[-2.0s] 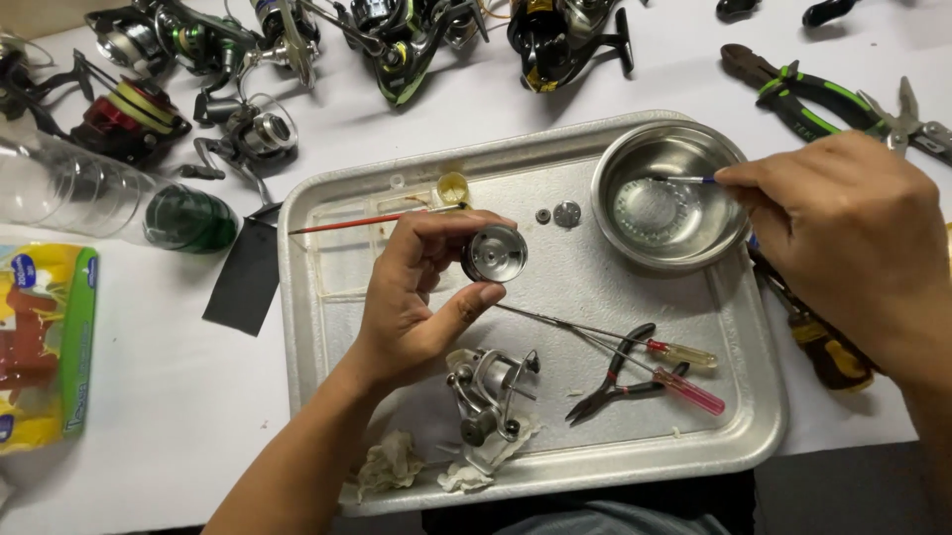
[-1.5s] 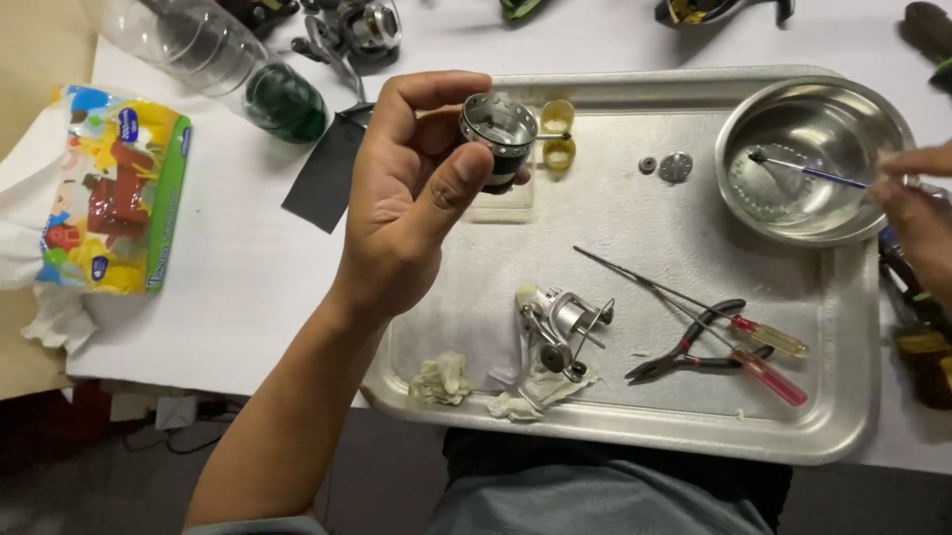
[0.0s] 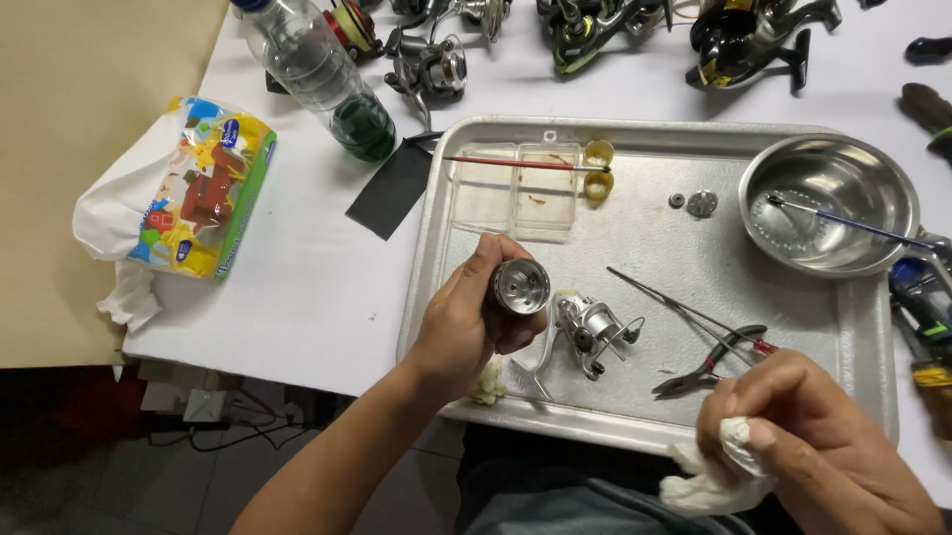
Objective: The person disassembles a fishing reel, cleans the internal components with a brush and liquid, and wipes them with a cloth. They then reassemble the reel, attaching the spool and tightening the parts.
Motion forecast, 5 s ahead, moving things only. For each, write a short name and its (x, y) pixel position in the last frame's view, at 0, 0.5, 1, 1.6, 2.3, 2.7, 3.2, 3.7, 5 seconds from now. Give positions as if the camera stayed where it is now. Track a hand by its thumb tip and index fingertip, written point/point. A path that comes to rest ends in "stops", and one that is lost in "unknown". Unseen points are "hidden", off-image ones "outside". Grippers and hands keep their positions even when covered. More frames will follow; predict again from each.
black and silver reel spool: (519, 287) (607, 205) (630, 218) (605, 240) (608, 240) (607, 249) (615, 248) (612, 230) (631, 240)
crumpled white tissue: (717, 476) (789, 372) (774, 284) (683, 211) (669, 241) (702, 232) (743, 220) (785, 209) (653, 228)
left hand: (491, 236)/(525, 281) (598, 162)/(610, 185) (616, 187)/(610, 202) (607, 181)/(623, 230) (620, 188)/(629, 233) (625, 193)/(634, 243) (619, 194)/(634, 234) (600, 188)/(627, 212) (624, 209)/(640, 229)
right hand: (752, 432)/(739, 422) (792, 324)/(750, 302) (733, 212)/(719, 189) (706, 212)/(705, 208) (652, 211)/(669, 238) (639, 247)/(640, 242) (654, 241)/(684, 265) (760, 214)/(738, 196) (669, 220)/(673, 215)

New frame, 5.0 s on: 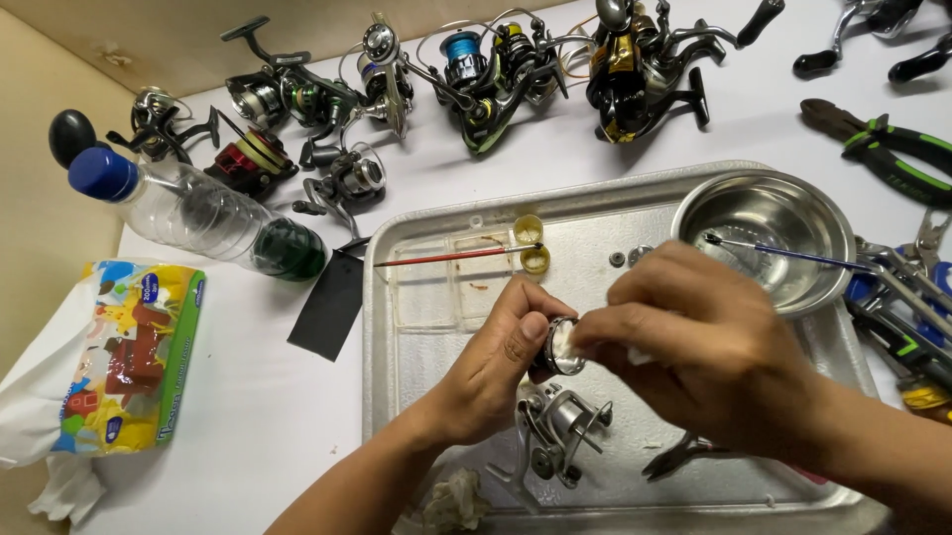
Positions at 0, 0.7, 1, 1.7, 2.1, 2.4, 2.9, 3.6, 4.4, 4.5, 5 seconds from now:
black and silver reel spool: (559, 346) (563, 349) (564, 350) (580, 351) (570, 343) (574, 346) (558, 336) (561, 337) (559, 345) (561, 342) (555, 324)
crumpled white tissue: (573, 342) hidden hidden hidden (702, 365) (783, 351) (743, 345) (639, 333) (602, 325) (623, 315) (662, 291)
left hand: (542, 321)/(569, 327) (543, 329)/(571, 323) (542, 338)/(572, 321) (553, 366)/(582, 330) (541, 350)/(565, 314) (546, 353)/(570, 319) (526, 322)/(551, 307) (531, 325)/(556, 317) (538, 331)/(540, 332) (533, 328)/(543, 328) (529, 316)/(548, 313)
right hand: (581, 342)/(585, 332) (601, 353)/(586, 346) (598, 357)/(590, 347) (609, 362)/(598, 366) (689, 334)/(655, 334) (710, 357)/(765, 363) (730, 350)/(708, 350) (585, 338)/(597, 336) (564, 310)/(608, 336) (576, 305)/(596, 302) (616, 293)/(618, 279)

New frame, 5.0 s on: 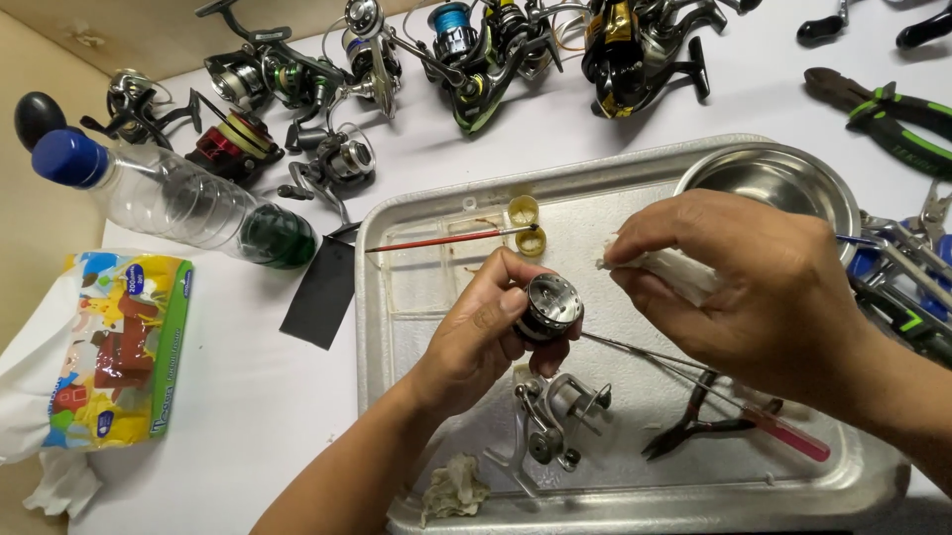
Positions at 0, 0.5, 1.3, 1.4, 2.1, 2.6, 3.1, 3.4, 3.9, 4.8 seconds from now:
black and silver reel spool: (550, 306) (555, 308) (562, 319) (562, 320) (551, 340) (554, 337) (569, 346) (574, 349) stops
crumpled white tissue: (662, 269) (637, 289) (622, 312) (624, 316) (561, 318) (569, 333) (713, 291) (686, 340) hidden hidden
left hand: (524, 298)/(543, 294) (534, 307)/(555, 289) (555, 327)/(566, 301) (551, 328)/(566, 302) (535, 322)/(563, 323) (539, 336)/(568, 307) (534, 355)/(561, 316) (543, 367)/(561, 319) (571, 378)/(581, 328) (574, 376)/(573, 323)
right hand: (614, 272)/(615, 257) (614, 305)/(602, 278) (578, 308)/(613, 311) (581, 302)/(618, 318) (574, 348)/(587, 339) (570, 362)/(610, 354) (675, 297)/(649, 266) (649, 349)/(639, 328) (618, 381)/(623, 391) (603, 355)/(610, 357)

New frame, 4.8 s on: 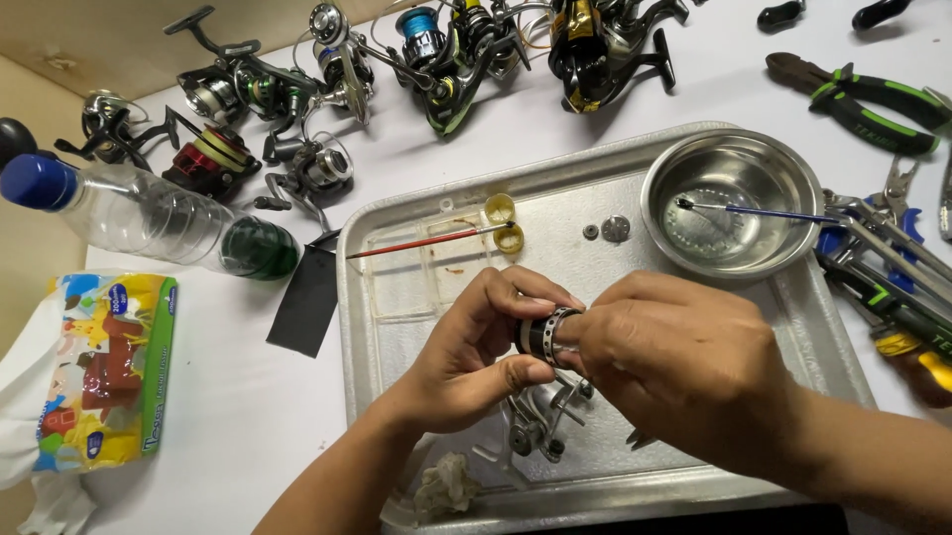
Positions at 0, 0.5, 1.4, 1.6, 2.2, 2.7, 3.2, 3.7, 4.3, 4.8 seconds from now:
black and silver reel spool: (547, 337) (550, 332) (550, 331) (551, 332) (550, 334) (549, 354) (539, 348) (533, 300) (523, 303) (414, 243)
crumpled white tissue: hidden (642, 304) hidden hidden (676, 309) (666, 340) (697, 369) (650, 418) (606, 464) (632, 463)
left hand: (545, 370)/(542, 317) (526, 350)/(540, 308) (543, 353)/(550, 306) (550, 356)/(548, 310) (538, 363)/(523, 314) (539, 381)/(536, 331) (533, 374)/(512, 326) (543, 326)/(515, 271) (538, 325)/(514, 270) (433, 267)/(391, 228)
right hand: (567, 347)/(576, 349) (629, 319)/(655, 317) (591, 369)/(606, 367) (597, 348)/(605, 360) (682, 313)/(665, 300) (668, 346)/(646, 320) (641, 380)/(683, 380) (639, 481)/(647, 487) (617, 481)/(622, 480) (703, 439)/(721, 428)

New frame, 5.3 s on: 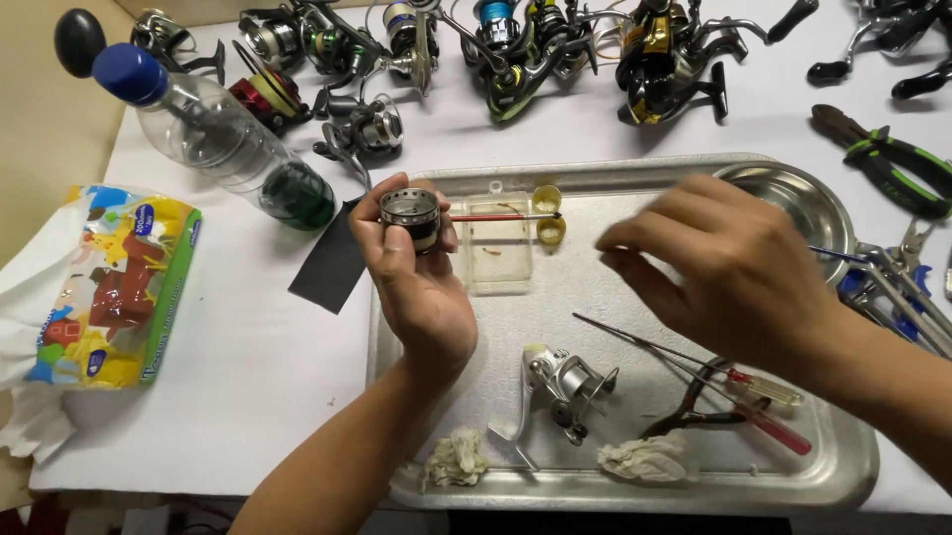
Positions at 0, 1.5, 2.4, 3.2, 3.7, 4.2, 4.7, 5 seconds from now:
black and silver reel spool: (411, 218) (580, 271) (594, 288) (595, 291) stops
red-handled brush: (483, 217) (889, 255) (756, 342) (751, 338) (761, 337) (753, 354) (755, 346) (746, 358)
left hand: (397, 235)/(404, 192) (596, 297)/(587, 242) (611, 310)/(602, 262) (607, 308)/(607, 261) (612, 318)/(607, 263) stops
right hand: (607, 255)/(610, 248) (860, 273)/(936, 257) (698, 339)/(753, 347) (699, 348)/(709, 345) (718, 371)/(757, 358) (710, 379)/(737, 368) (705, 356)/(739, 355) (699, 370)/(706, 359)

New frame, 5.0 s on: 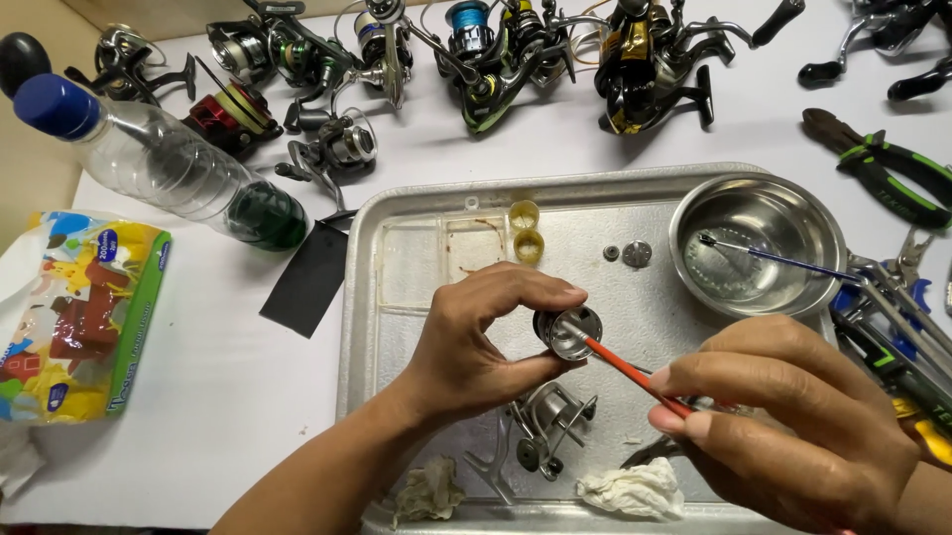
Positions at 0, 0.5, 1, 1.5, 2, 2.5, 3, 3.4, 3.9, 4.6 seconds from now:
red-handled brush: (707, 425) (711, 421) (734, 404) (737, 415) (730, 443) (735, 432) (747, 422) (742, 434) (750, 423) (752, 429)
right hand: (667, 420)/(673, 411) (671, 419)/(691, 409) (692, 392)/(731, 397) (683, 395)/(718, 400) (669, 429)/(678, 425) (669, 413)/(698, 410) (687, 401)/(734, 405) (672, 402)/(676, 397) (688, 393)/(704, 397) (680, 396)/(697, 400)

